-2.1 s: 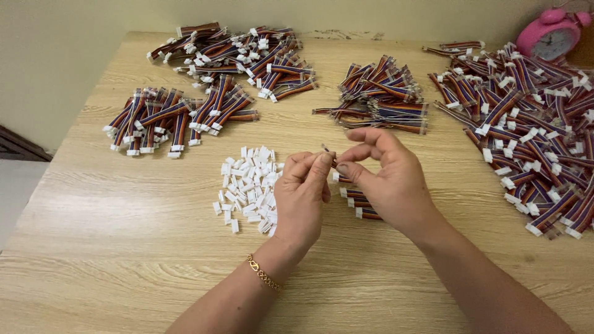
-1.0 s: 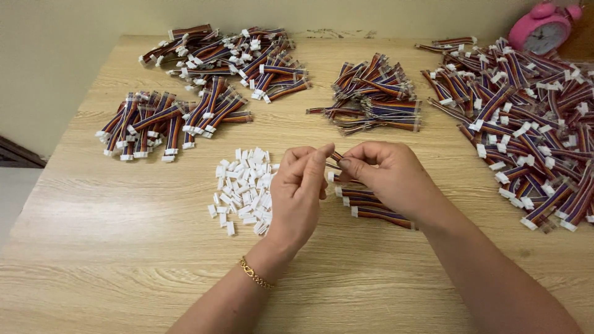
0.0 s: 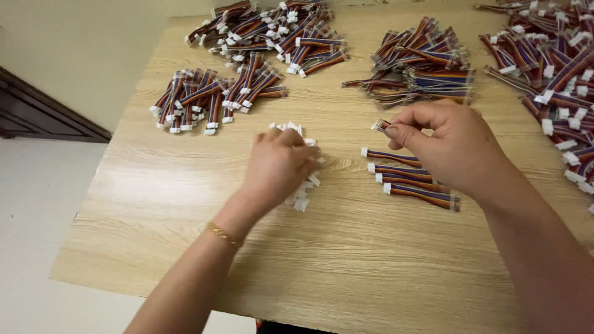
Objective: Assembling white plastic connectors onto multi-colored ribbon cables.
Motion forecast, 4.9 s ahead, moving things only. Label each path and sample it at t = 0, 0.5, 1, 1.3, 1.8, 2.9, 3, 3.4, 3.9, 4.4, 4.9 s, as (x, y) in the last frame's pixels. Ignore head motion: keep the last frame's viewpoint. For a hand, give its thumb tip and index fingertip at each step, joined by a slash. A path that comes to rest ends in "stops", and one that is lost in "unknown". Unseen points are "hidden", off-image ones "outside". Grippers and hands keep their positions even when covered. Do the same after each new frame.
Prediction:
multi-colored ribbon cable: (386, 128) (381, 130) (381, 135) (377, 136) (381, 137) (369, 150) stops
white plastic connector: hidden hidden hidden hidden (352, 134) (356, 144) (357, 143) (358, 146) (361, 147) stops
left hand: (318, 162)/(317, 151) (327, 149)/(321, 148) (323, 153)/(326, 144) (344, 127)/(339, 114) (345, 137)/(351, 128) (349, 144)/(356, 131) (350, 144)/(357, 132) (352, 145)/(358, 135) (355, 152)/(362, 139) (357, 153)/(362, 139) (358, 153)/(367, 153)
right hand: (389, 129)/(390, 140) (385, 135)/(385, 143) (390, 140)/(385, 149) (390, 143)/(389, 155) (390, 143)/(389, 154) (381, 154)/(388, 168) (380, 153)/(386, 169) (377, 156)/(385, 170) (381, 158)/(387, 169) (378, 159)/(384, 172) (377, 159)/(384, 174)

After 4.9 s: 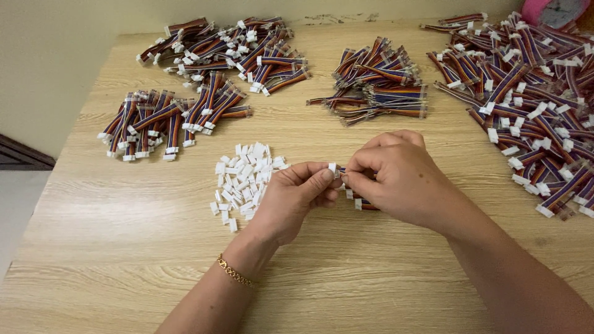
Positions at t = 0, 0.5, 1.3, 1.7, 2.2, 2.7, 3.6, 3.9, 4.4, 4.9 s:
left hand: (328, 174)/(337, 172) (333, 175)/(340, 172) (326, 169)/(332, 172) (328, 169)/(330, 161) (329, 172)/(332, 165) stops

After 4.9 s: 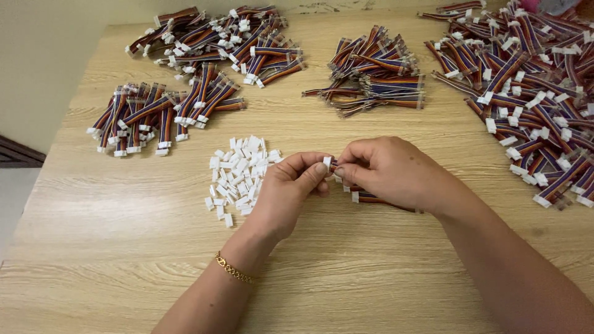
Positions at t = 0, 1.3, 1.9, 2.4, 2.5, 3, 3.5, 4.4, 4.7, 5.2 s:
multi-colored ribbon cable: (336, 165) (335, 164) (331, 164) (334, 162) (333, 162) (334, 161) (332, 160) (336, 143) (342, 141) (330, 164)
white plastic connector: (328, 162) (327, 160) (323, 157) (327, 158) (325, 159) (327, 158) (326, 158) (303, 145) (309, 152) (308, 164)
left hand: (323, 165)/(328, 158) (326, 165)/(330, 158) (318, 160)/(326, 154) (324, 162)/(328, 155) (324, 163)/(327, 157) (326, 163)/(328, 159) (325, 161)/(327, 160) (296, 142)/(305, 143) (304, 149)/(301, 135) (327, 164)/(329, 161)
right hand: (345, 174)/(344, 182) (340, 167)/(348, 183) (341, 168)/(339, 178) (345, 166)/(344, 171) (344, 169)/(341, 172) (339, 163)/(341, 169) (339, 163)/(342, 169) (358, 131)/(352, 143) (360, 130)/(355, 140) (341, 160)/(342, 168)

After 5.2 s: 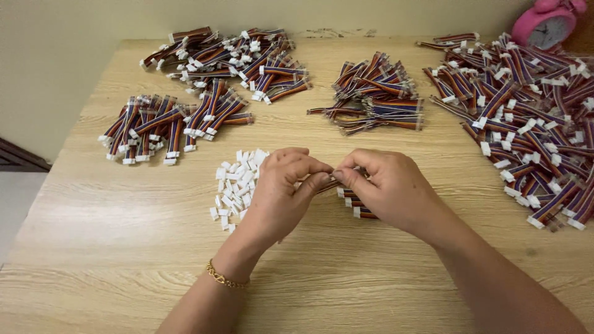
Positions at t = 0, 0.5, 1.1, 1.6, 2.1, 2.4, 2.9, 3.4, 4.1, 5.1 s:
multi-colored ribbon cable: (332, 180) (341, 175) (344, 189) (346, 187) (350, 179) (346, 181) (339, 179) stops
white plastic connector: (310, 179) (309, 191) (328, 198) (332, 193) (338, 179) (334, 179) (325, 172) (330, 180) stops
left hand: (329, 180)/(331, 177) (313, 178)/(315, 180) (329, 182)/(332, 187) (325, 177)/(329, 182) (328, 173)/(335, 171) (332, 183)/(334, 182) (319, 173)/(324, 170) (323, 178)/(334, 175) stops
right hand: (343, 176)/(344, 184) (360, 165)/(357, 175) (343, 178)/(344, 188) (347, 177)/(346, 186) (350, 169)/(352, 175) (347, 171)/(348, 179) (349, 176)/(344, 178) (344, 185)/(350, 189) (344, 177)/(352, 183) (349, 178)/(356, 184)

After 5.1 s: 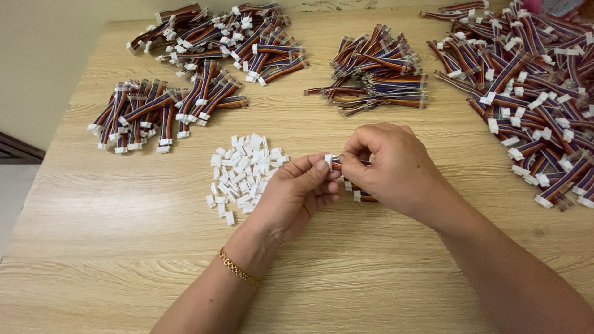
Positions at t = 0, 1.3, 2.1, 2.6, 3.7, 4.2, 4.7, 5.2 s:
multi-colored ribbon cable: (339, 162) (338, 163) (337, 163) (339, 159) (340, 165) (341, 165) (356, 156) (348, 148)
left hand: (322, 160)/(333, 160) (322, 160)/(329, 163) (323, 161)/(331, 160) (328, 162)/(335, 156) (330, 168)/(334, 163) (331, 169)/(335, 163) (327, 162)/(324, 144) (330, 160)/(328, 146)
right hand: (348, 160)/(355, 166) (346, 158)/(352, 167) (345, 162)/(353, 170) (344, 156)/(352, 164) (347, 162)/(351, 169) (348, 167)/(351, 175) (378, 133)/(373, 134) (397, 66)/(405, 50)

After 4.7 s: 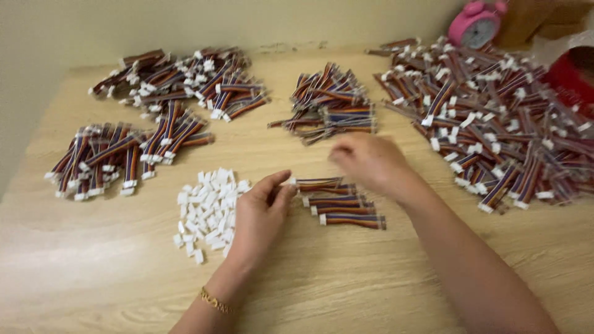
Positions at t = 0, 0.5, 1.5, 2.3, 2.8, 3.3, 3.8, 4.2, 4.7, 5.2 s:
multi-colored ribbon cable: hidden hidden (267, 175) (272, 171) (264, 173) (267, 173) (288, 177) stops
left hand: (293, 191)/(289, 174) (295, 190)/(293, 176) (288, 171)/(296, 190) (282, 172)/(291, 175) (276, 168)/(283, 175) (239, 155)/(249, 156) (281, 166)/(288, 170) (285, 172)/(289, 172) (285, 173)/(286, 171) (280, 172)/(286, 175)
right hand: (338, 160)/(334, 161) (350, 99)/(356, 84) (285, 178)/(289, 174) (292, 182)/(292, 175) (289, 180)/(291, 177) (287, 183)/(288, 175) (289, 178)/(281, 177) (288, 175)/(285, 184) (292, 174)/(291, 179) (284, 177)/(287, 185)

